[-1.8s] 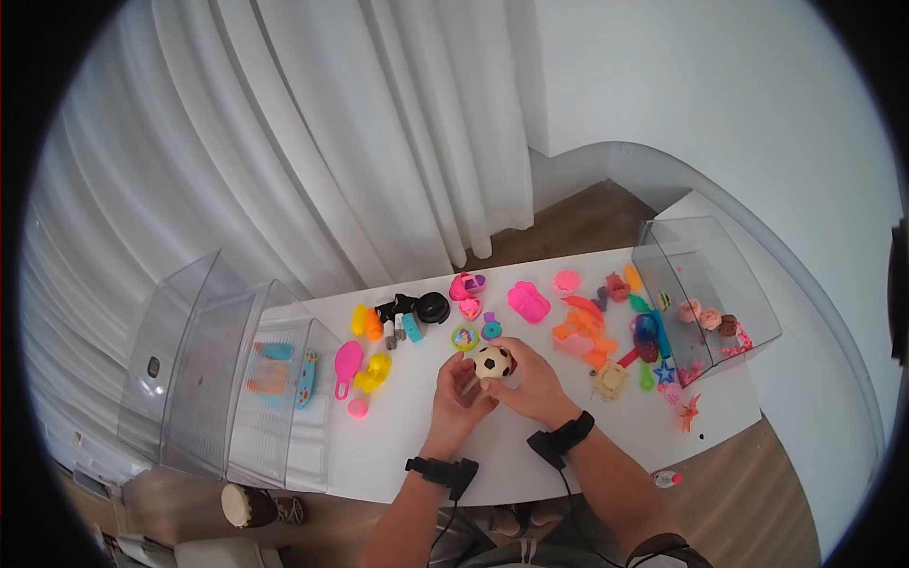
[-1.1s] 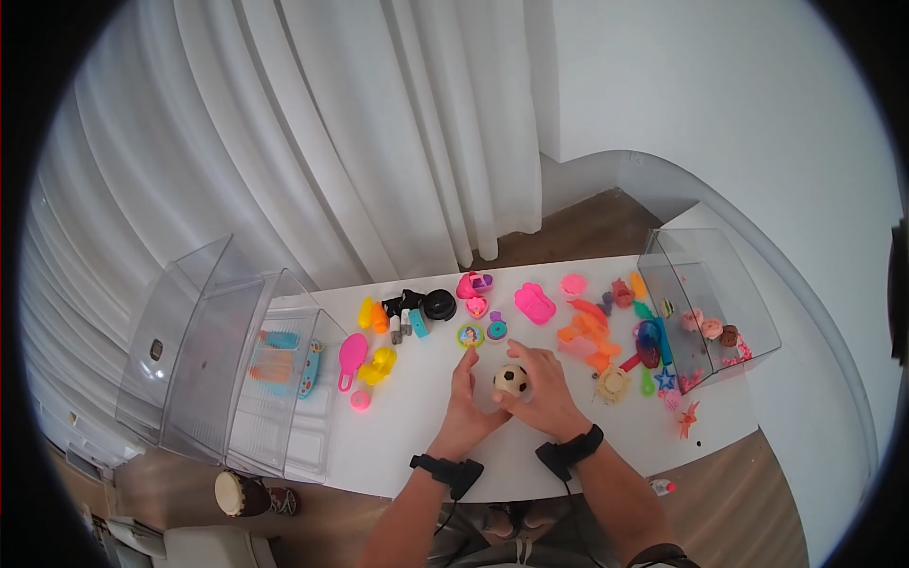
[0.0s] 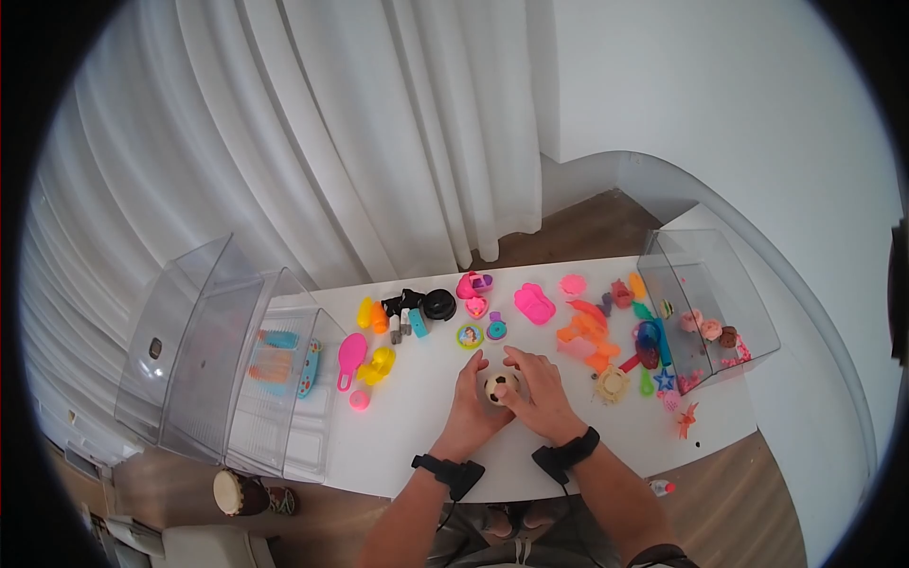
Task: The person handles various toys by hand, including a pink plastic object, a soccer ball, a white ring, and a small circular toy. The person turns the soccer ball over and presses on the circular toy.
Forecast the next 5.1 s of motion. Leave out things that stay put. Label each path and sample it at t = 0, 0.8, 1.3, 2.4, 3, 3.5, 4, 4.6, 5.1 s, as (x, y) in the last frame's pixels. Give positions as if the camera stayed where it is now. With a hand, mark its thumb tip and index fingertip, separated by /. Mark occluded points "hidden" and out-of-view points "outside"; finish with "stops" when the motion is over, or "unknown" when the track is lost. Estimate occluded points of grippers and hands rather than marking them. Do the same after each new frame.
left hand: (515, 410)/(479, 354) (512, 406)/(486, 363) (510, 404)/(487, 367) (511, 405)/(491, 368) (511, 404)/(488, 367) (512, 404)/(487, 367) (511, 405)/(488, 367) (510, 403)/(491, 369) (504, 396)/(483, 365)
right hand: (497, 393)/(507, 356) (503, 384)/(509, 357) (499, 390)/(506, 361) (506, 382)/(514, 356) (502, 383)/(511, 354) (504, 384)/(514, 354) (506, 380)/(515, 351) (513, 373)/(510, 360) (523, 373)/(522, 350)

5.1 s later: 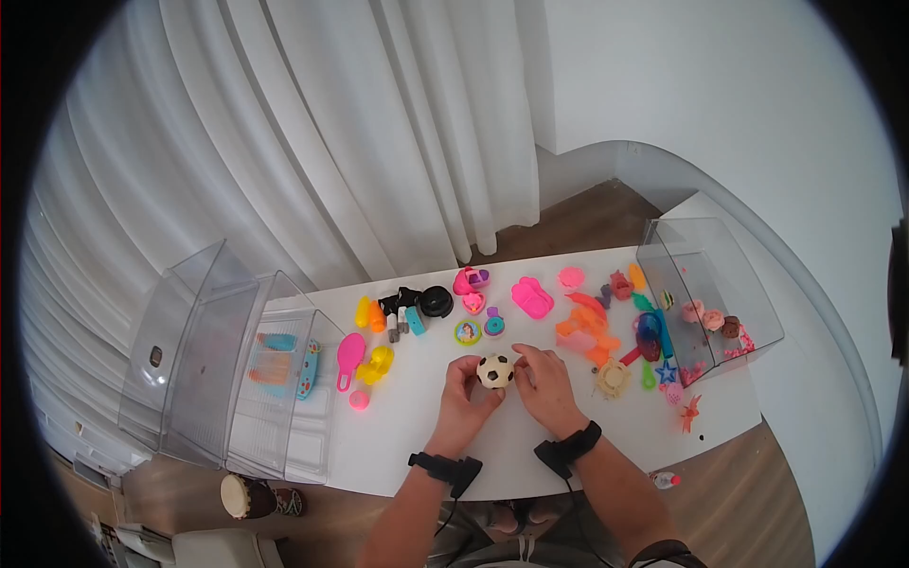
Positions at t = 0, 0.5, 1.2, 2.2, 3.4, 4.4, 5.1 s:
left hand: (502, 392)/(480, 361) (485, 376)/(475, 362) (456, 368)/(473, 360) (458, 368)/(476, 359) (510, 402)/(480, 356) (487, 375)/(486, 361) (507, 399)/(494, 364)
right hand: (521, 369)/(519, 346) (494, 395)/(500, 350) (496, 388)/(512, 340) (491, 392)/(506, 351) (496, 389)/(502, 359) (495, 386)/(506, 354) (520, 356)/(509, 376)

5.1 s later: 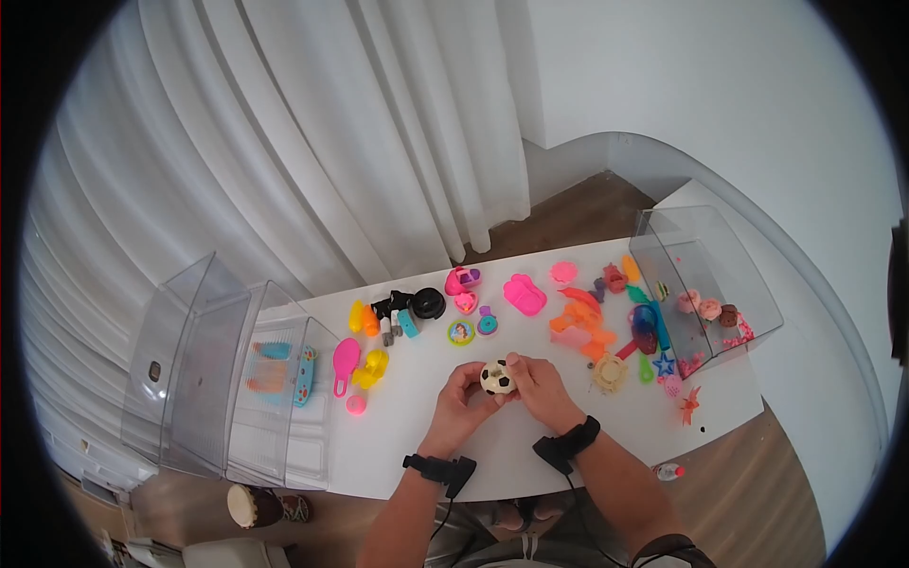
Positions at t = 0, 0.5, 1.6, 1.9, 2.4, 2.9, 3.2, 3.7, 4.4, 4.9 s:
left hand: (502, 399)/(488, 363) (509, 405)/(474, 352) (509, 404)/(472, 352) (506, 404)/(472, 352) (508, 401)/(476, 355) (510, 397)/(486, 363) (510, 399)/(484, 359) stops
right hand: (512, 355)/(503, 375) (491, 388)/(502, 343) (491, 398)/(495, 359) (492, 396)/(498, 355) (493, 384)/(502, 350) (504, 368)/(504, 360) (496, 380)/(501, 354) (491, 391)/(501, 347) (493, 399)/(499, 353) (493, 391)/(502, 348)

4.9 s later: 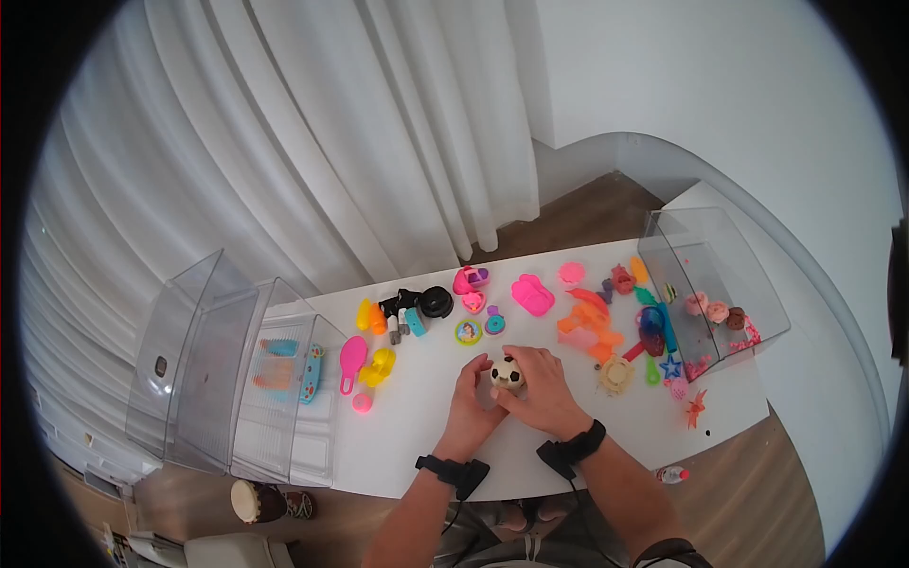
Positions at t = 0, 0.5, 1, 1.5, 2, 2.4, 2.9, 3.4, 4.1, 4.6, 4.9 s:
small black and white soccer ball: (507, 373) (507, 374) (496, 383) (501, 377) (496, 375) (486, 378) (489, 378) (501, 374) stops
left hand: (511, 401)/(485, 357) (510, 400)/(486, 357) (513, 399)/(488, 359) (515, 399)/(490, 362) (510, 389)/(489, 358) (507, 389)/(482, 359) (483, 374)/(481, 362) (495, 392)/(472, 351) (513, 400)/(480, 353) stops
right hand: (500, 391)/(510, 348) (499, 392)/(505, 351) (501, 388)/(510, 354) (507, 375)/(511, 363) (519, 365)/(517, 368) (523, 386)/(500, 360) (495, 400)/(500, 362) (502, 391)/(517, 358) (498, 394)/(507, 364) (499, 388)/(508, 356) (499, 391)/(507, 356)

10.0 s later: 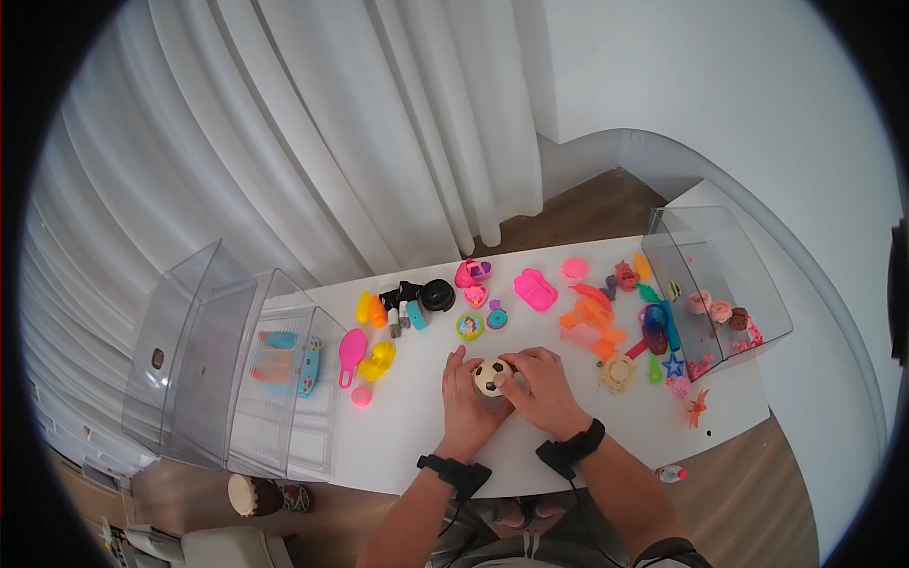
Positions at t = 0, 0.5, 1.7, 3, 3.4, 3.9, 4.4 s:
right hand: (496, 392)/(502, 359) (499, 384)/(508, 350) (497, 392)/(504, 353) (497, 386)/(511, 342) stops

